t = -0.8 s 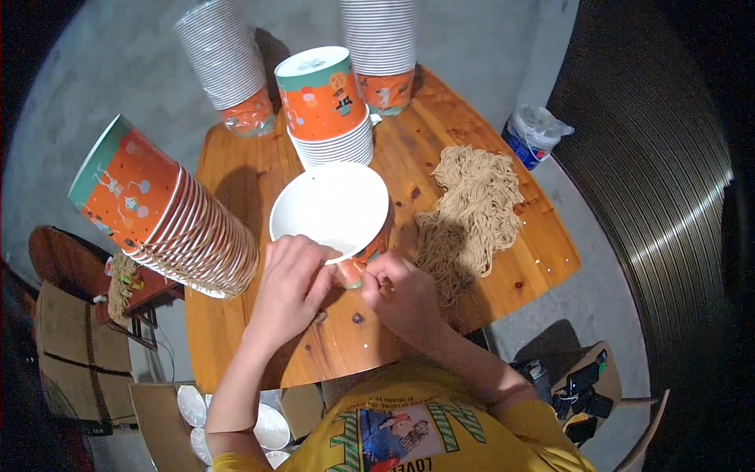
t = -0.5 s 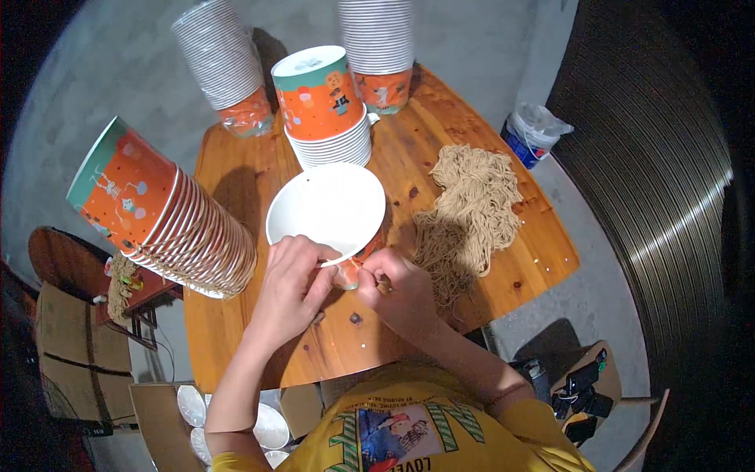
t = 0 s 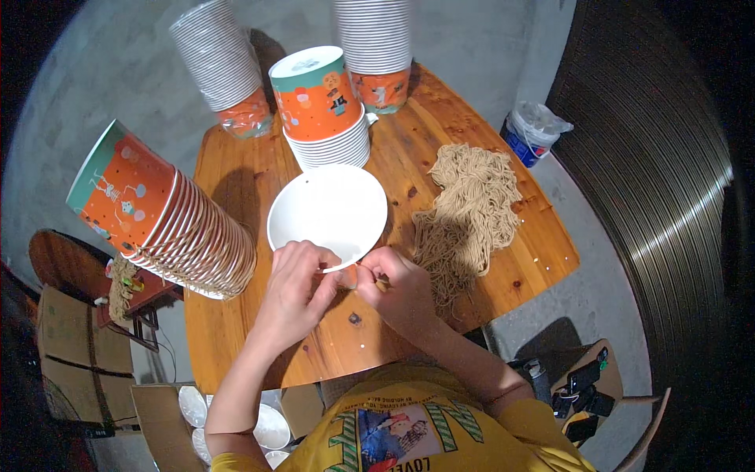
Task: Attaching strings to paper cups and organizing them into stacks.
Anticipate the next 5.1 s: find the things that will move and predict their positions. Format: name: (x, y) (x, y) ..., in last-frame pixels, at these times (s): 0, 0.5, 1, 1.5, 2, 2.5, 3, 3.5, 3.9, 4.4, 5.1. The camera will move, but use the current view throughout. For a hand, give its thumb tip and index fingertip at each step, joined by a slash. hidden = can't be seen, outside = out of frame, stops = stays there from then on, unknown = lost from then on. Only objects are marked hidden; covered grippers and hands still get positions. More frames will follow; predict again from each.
orange paper cup with white inside: (328, 219) (318, 220) (321, 212) (314, 226) (313, 230) (315, 230) (307, 244) (311, 242) (312, 240) stops
beige twine string: (359, 268) (362, 262) (361, 237) (356, 243) (358, 249) (356, 259) (357, 259) (364, 248) (371, 244) (372, 251) (376, 245)
left hand: (334, 275)/(331, 265) (351, 260)/(352, 257) (352, 243)/(348, 242) (363, 264)/(362, 241) (359, 265)/(358, 263) (361, 262)/(360, 255) (363, 271)/(364, 261) (364, 272)/(367, 270) (366, 266)/(368, 268) (364, 266)/(364, 266) (362, 259)/(359, 256)
right hand: (363, 269)/(370, 268) (366, 266)/(370, 263) (370, 249)/(371, 247) (365, 253)/(366, 257) (367, 251)/(364, 252) (375, 260)/(367, 262) (349, 241)/(344, 250) (351, 212)/(340, 218) (383, 255)/(382, 246) (384, 269)/(389, 265) (382, 260)/(386, 261)

